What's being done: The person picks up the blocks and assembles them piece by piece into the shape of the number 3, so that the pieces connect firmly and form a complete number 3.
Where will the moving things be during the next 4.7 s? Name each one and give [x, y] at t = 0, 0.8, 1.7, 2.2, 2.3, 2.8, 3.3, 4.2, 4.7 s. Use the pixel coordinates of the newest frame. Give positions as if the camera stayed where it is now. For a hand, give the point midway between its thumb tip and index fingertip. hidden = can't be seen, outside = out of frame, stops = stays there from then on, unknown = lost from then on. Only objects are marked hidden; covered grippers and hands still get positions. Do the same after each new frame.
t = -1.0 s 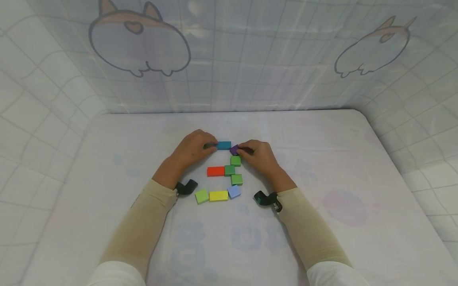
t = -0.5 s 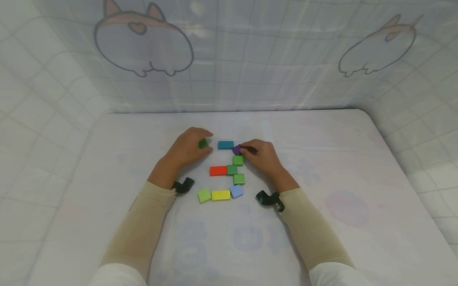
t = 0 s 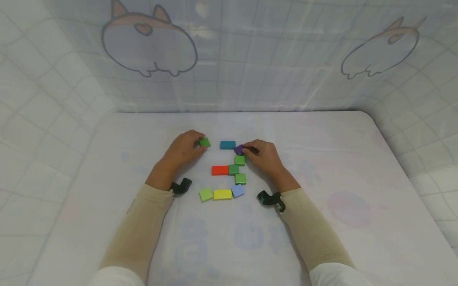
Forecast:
small green square block: [205, 142] [208, 146] [212, 145] stops
left hand: [198, 143] [201, 148] [205, 147] stops

